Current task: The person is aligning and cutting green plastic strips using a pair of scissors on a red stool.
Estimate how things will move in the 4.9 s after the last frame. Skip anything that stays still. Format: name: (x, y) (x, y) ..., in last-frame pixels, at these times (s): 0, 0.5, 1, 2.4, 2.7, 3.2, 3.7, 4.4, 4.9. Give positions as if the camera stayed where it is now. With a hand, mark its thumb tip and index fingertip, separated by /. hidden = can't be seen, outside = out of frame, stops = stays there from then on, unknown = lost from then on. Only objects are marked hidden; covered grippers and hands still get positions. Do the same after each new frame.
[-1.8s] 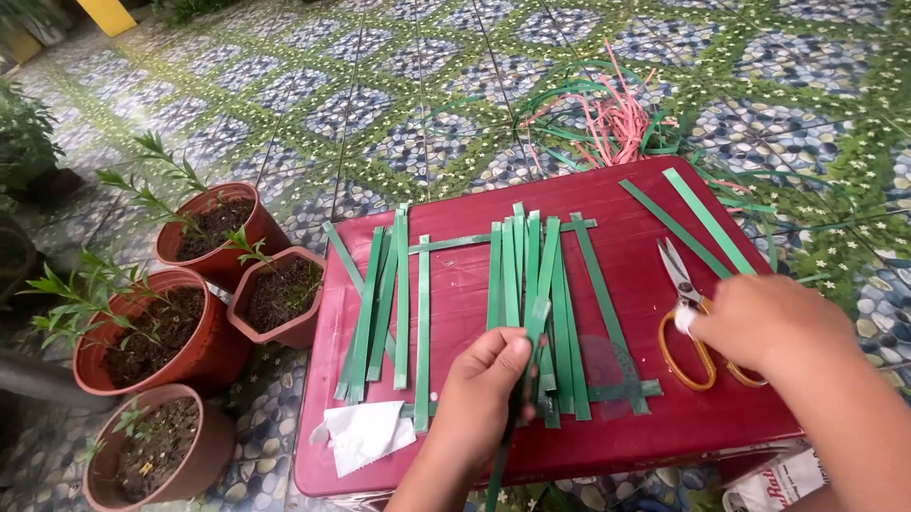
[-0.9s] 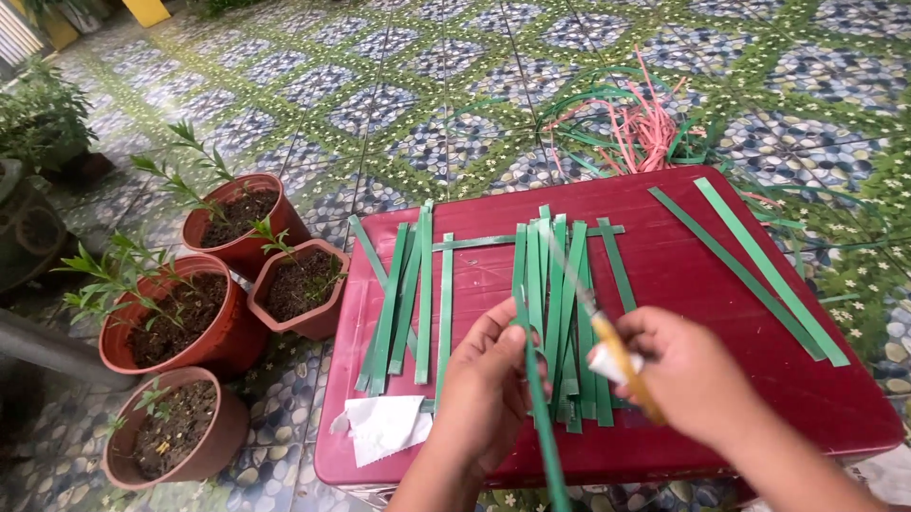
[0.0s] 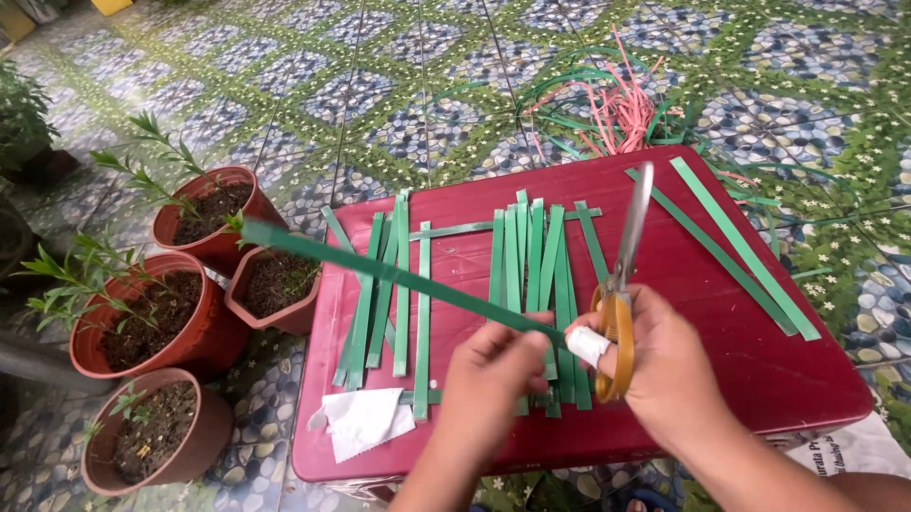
yellow-handled scissors: (618, 293) (554, 353) (558, 355) (562, 353) (564, 354) (566, 353) (580, 334) (563, 360) (547, 373)
green plastic strip: (406, 280) (386, 223) (356, 231) (379, 223) (375, 219) (384, 219) (386, 229) (370, 358) (364, 377)
left hand: (539, 339)/(552, 325) (489, 318)/(493, 294) (482, 314)/(483, 324) (495, 322)/(498, 334) (497, 325)/(500, 329) (508, 327)/(506, 337) (502, 322)/(505, 327) (488, 315)/(502, 317) (488, 315)/(500, 319)
right hand: (570, 342)/(592, 320) (556, 398)/(547, 383) (549, 399)/(566, 375) (561, 395)/(578, 366) (565, 392)/(589, 374) (572, 386)/(605, 365) (574, 373)/(589, 352) (548, 410)/(542, 367) (527, 429)/(527, 382)

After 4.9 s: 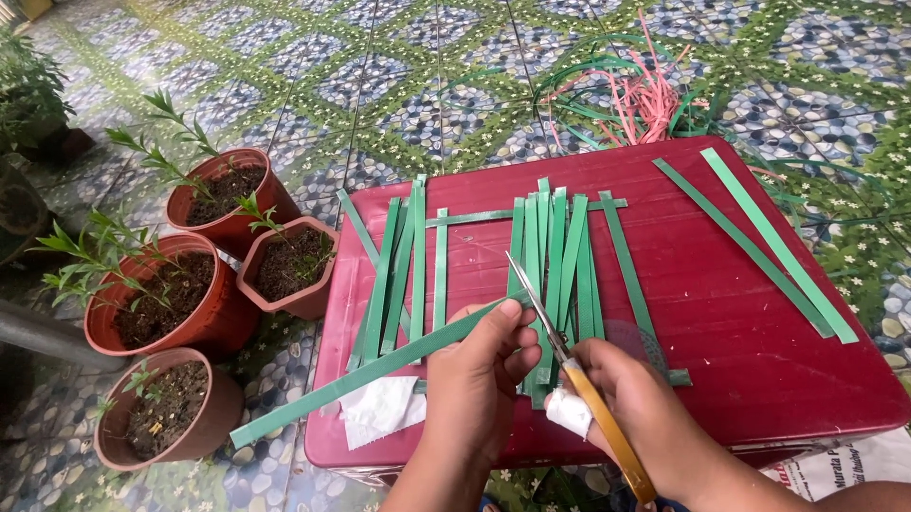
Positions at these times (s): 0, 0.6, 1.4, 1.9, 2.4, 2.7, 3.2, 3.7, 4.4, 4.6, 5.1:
yellow-handled scissors: (572, 368) (577, 365) (595, 346) (579, 363) (580, 365) (586, 354) (658, 287) (616, 325) (623, 314) (645, 302) (721, 283)
green plastic strip: (384, 366) (388, 369) (396, 369) (393, 366) (394, 370) (395, 366) (570, 343) (570, 373) (516, 419) (515, 413) (518, 410)
left hand: (514, 306)/(526, 311) (524, 309)/(537, 319) (542, 322)/(539, 326) (528, 313)/(539, 322) (531, 315)/(539, 322) (535, 320)/(532, 325) outside (576, 355)/(576, 357) (548, 319)/(568, 313) (530, 313)/(556, 310) (512, 307)/(553, 305)
right hand: (550, 426)/(550, 377) (567, 416)/(565, 384) (567, 400)/(565, 363) (554, 421)/(550, 381) (565, 413)/(569, 386) (582, 414)/(571, 375) (614, 343)/(616, 315) (576, 390)/(583, 352) (613, 367)/(598, 331) (630, 343)/(643, 320) (718, 316)/(751, 327)

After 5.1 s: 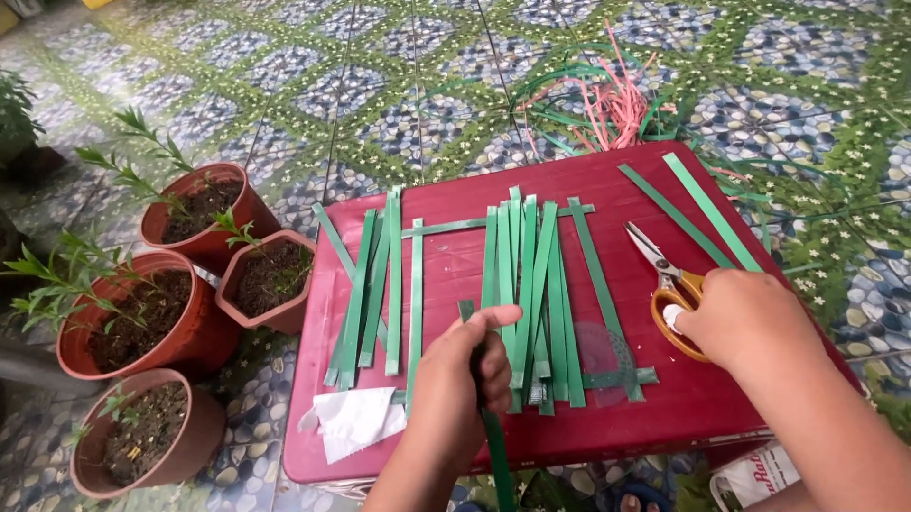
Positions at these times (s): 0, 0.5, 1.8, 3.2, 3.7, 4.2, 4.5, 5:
green plastic strip: (490, 417) (549, 410) (684, 314) (661, 318) (641, 309) (612, 336) (568, 340) (561, 345)
left hand: (481, 316)/(521, 312) (520, 329)/(546, 315) (545, 349)/(536, 343) (525, 349)/(520, 359) (503, 344)/(489, 359) (525, 361)/(516, 380) (532, 356)/(504, 382) (543, 353)/(511, 380)
right hand: (680, 316)/(711, 324) (555, 377)/(530, 360) (588, 342)/(568, 330) (582, 350)/(557, 331) (591, 333)/(577, 321) (560, 345)/(549, 333) (572, 338)/(572, 334) (570, 347)/(561, 339)

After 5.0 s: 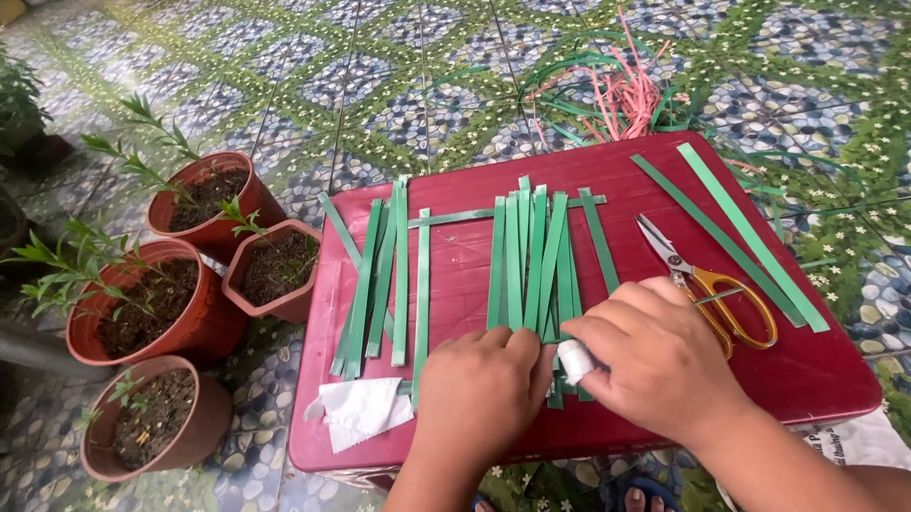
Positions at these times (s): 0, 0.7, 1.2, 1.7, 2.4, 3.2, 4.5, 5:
green plastic strip: (569, 338) (548, 334) (538, 344) (531, 347) (490, 355) (498, 321) (507, 311) (472, 282)
left hand: (550, 347)/(517, 374) (534, 338)/(506, 361) (548, 341)/(518, 363) (551, 339)/(534, 342) (538, 343)/(508, 366) (505, 327)/(499, 309) (412, 279)/(406, 288) (490, 302)/(518, 304)
right hand: (579, 341)/(570, 332) (595, 329)/(583, 323) (588, 334)/(576, 330) (573, 333)/(590, 336) (576, 331)/(570, 325) (616, 311)/(605, 287) (638, 359)/(616, 367) (598, 338)/(579, 331)

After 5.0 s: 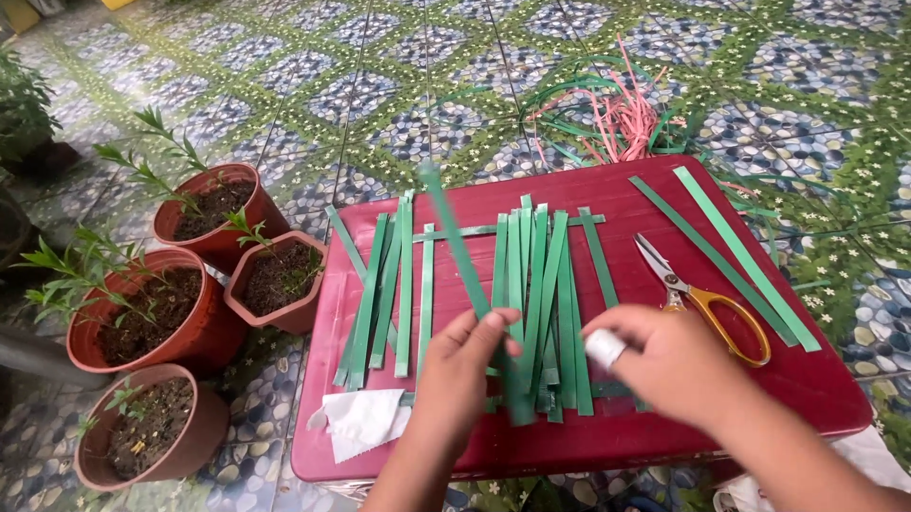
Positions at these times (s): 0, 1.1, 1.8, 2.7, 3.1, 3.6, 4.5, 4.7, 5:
green plastic strip: (477, 294) (604, 314) (649, 280) (641, 300) (586, 317) (644, 273) (465, 249) (469, 247) (478, 244)
left hand: (494, 314)/(521, 317) (508, 377)/(504, 387) (556, 365)/(552, 377) (529, 365)/(517, 379) (459, 377)/(457, 399) (548, 372)/(544, 393) (503, 327)/(528, 348) (511, 330)/(530, 330) (513, 333)/(522, 305)
right hand: (598, 352)/(580, 344) (642, 296)/(628, 287) (588, 336)/(570, 327) (608, 326)/(602, 320) (707, 249)/(688, 242) (554, 361)/(541, 361) (621, 374)/(632, 322) (639, 367)/(634, 322) (624, 372)/(630, 321)

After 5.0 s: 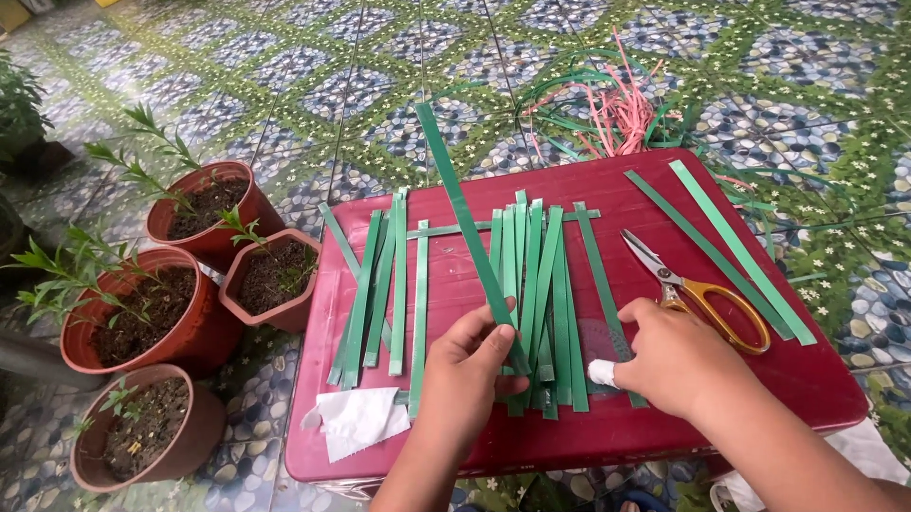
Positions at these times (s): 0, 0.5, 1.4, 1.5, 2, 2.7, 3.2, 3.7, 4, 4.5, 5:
green plastic strip: (471, 239) (477, 242) (478, 244) (478, 243) (510, 251) (516, 238) (515, 238) (514, 242) (513, 240) (517, 242) (498, 263)
clear plastic protractor: (601, 356) (601, 352) (604, 321) (607, 315) (566, 327) (559, 340) (558, 341) (557, 343) (555, 344) (554, 345) (550, 360)
left hand: (507, 329)/(516, 301) (507, 330)/(519, 306) (507, 330)/(519, 308) (509, 330)/(520, 308) (525, 339)/(517, 309) (534, 346)/(541, 314) (533, 350)/(539, 316) (533, 352)/(537, 320) (533, 353)/(539, 322) (535, 354)/(539, 324) (514, 339)/(534, 319)
right hand: (620, 368)/(625, 315) (613, 362)/(626, 314) (601, 339)/(606, 303) (605, 340)/(613, 284) (569, 335)/(552, 325) (550, 351)/(541, 330) (549, 356)/(539, 336) (553, 363)/(539, 342) (549, 362)/(538, 345) (549, 360)/(533, 345) (536, 372)/(537, 378)

